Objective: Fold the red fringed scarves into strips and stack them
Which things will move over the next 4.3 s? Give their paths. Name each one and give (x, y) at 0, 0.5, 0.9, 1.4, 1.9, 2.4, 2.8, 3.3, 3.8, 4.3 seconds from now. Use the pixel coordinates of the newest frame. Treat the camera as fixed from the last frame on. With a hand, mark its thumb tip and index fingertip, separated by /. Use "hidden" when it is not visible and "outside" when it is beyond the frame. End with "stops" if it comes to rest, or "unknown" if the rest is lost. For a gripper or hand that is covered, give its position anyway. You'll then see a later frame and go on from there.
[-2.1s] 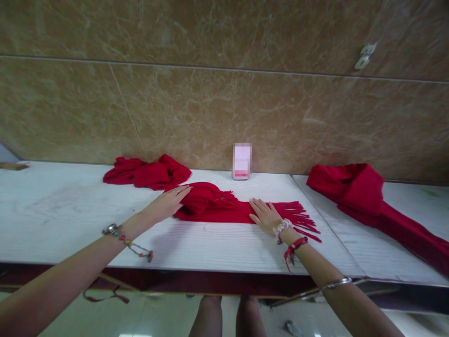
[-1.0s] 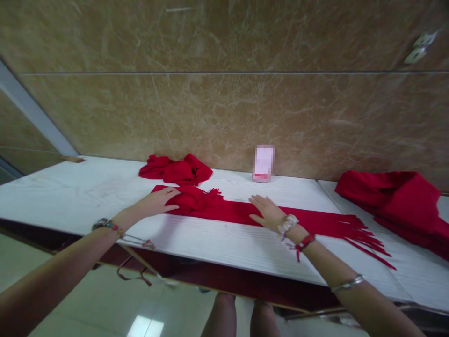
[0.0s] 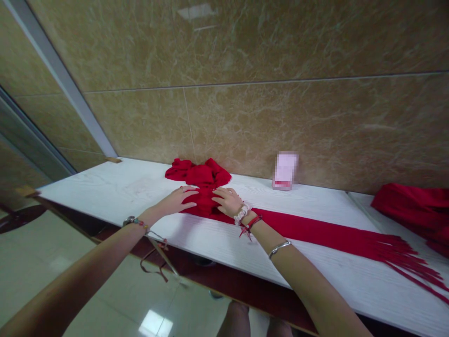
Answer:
red fringed scarf: (228, 212) (224, 207) (259, 212) (266, 224) (261, 216) stops
left hand: (196, 204)/(199, 195) (178, 195)/(187, 190) (238, 192)/(245, 191) (241, 231)/(251, 218) (220, 220)/(243, 222) (237, 216)/(261, 222) (242, 211)/(261, 216) (236, 219)/(260, 223) (274, 227)/(286, 223) (304, 239)/(311, 231)
right hand: (216, 207)/(211, 202) (220, 192)/(217, 192) (338, 192)/(323, 187) (356, 245)/(329, 236) (361, 240)/(337, 235) (386, 244)/(357, 235) (389, 240)/(362, 227) (387, 246)/(358, 235) (393, 256)/(368, 238) (420, 252)/(401, 245)

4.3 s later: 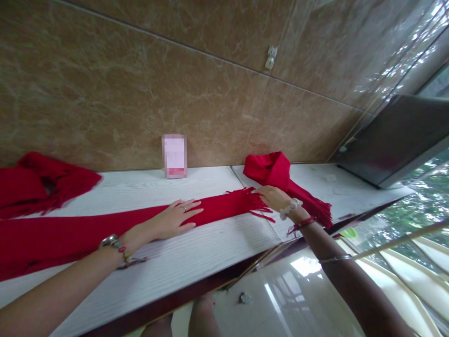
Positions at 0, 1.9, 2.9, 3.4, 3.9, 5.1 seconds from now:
left hand: (195, 224)/(202, 212) (200, 221)/(210, 214) (167, 227)/(181, 216) stops
right hand: (260, 197)/(254, 196) (242, 193)/(236, 192) (216, 197)/(209, 201) (222, 194)/(213, 193) (238, 190)/(236, 194) (245, 208)/(238, 193)

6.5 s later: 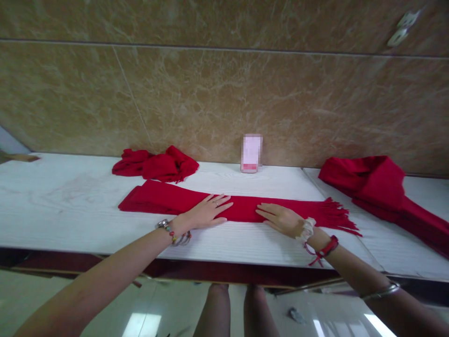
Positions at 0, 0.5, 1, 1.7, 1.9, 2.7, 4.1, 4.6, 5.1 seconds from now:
red fringed scarf: (219, 207) (226, 207) (229, 208) (220, 208) stops
left hand: (225, 220)/(231, 205) (220, 212)/(229, 213) (227, 217)/(235, 204) (233, 222)/(240, 209) (241, 220)/(246, 207) (258, 216)/(262, 206) (286, 224)/(291, 214) stops
right hand: (263, 221)/(254, 213) (276, 215)/(262, 211) (278, 209)/(265, 204) (268, 223)/(258, 210) (262, 219)/(254, 207) (280, 217)/(273, 205) (333, 211)/(322, 205) (335, 208)/(324, 200) (334, 205)/(322, 200)

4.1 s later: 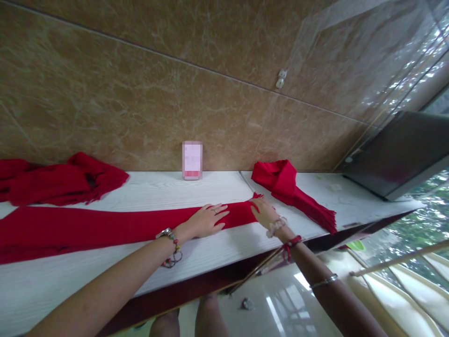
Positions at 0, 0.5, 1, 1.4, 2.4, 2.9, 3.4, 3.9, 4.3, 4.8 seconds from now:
left hand: (225, 226)/(229, 215) (224, 226)/(229, 215) (224, 226)/(229, 215) (224, 226)/(229, 215) (224, 225)/(229, 215) (209, 227)/(214, 215) (170, 232)/(178, 216) (19, 227)/(26, 211) outside/(15, 230) outside
right hand: (258, 206)/(252, 202) (259, 203)/(253, 198) (259, 201)/(252, 198) (268, 207)/(262, 204) unknown

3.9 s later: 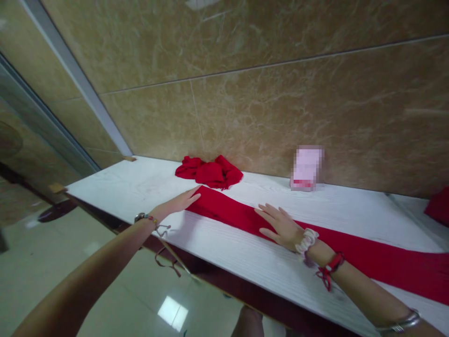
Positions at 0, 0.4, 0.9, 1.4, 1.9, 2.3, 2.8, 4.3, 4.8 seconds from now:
red fringed scarf: (260, 222) (260, 222) (259, 225) (250, 223) (250, 223) (242, 221) stops
left hand: (201, 195)/(201, 186) (194, 221)/(199, 196) (189, 206)/(190, 197) (149, 186)/(150, 179) (149, 192)/(153, 186) (148, 191)/(150, 185) (147, 197)/(149, 187) (153, 205)/(165, 206) (153, 210)/(164, 204)
right hand: (261, 231)/(256, 213) (264, 243)/(255, 223) (265, 242)/(256, 223) (274, 246)/(262, 225) (269, 246)/(258, 223) (246, 242)/(236, 224) (257, 244)/(244, 226) (234, 227)/(225, 224) (238, 227)/(224, 227)

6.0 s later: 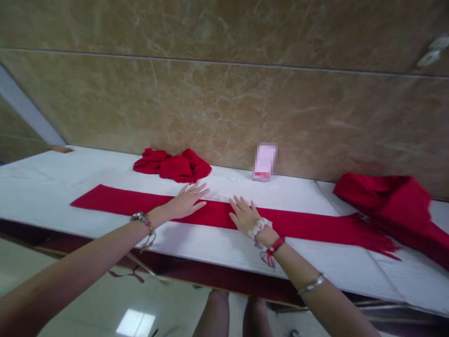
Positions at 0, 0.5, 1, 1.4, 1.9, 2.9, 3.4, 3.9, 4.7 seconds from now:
red fringed scarf: (207, 213) (207, 213) (207, 213) (214, 214) (227, 217) (215, 193) (257, 189) (202, 203) (202, 201)
left hand: (200, 205)/(205, 193) (216, 214)/(222, 203) (248, 234)/(256, 221) (250, 229)/(257, 220) unknown
right hand: (233, 216)/(231, 203) (335, 226)/(329, 217) (299, 223)/(294, 214) (306, 216)/(304, 214) (287, 228)/(271, 220) (268, 185)/(264, 187) (292, 184)/(289, 185) (292, 221)/(286, 213) (310, 204)/(310, 206)

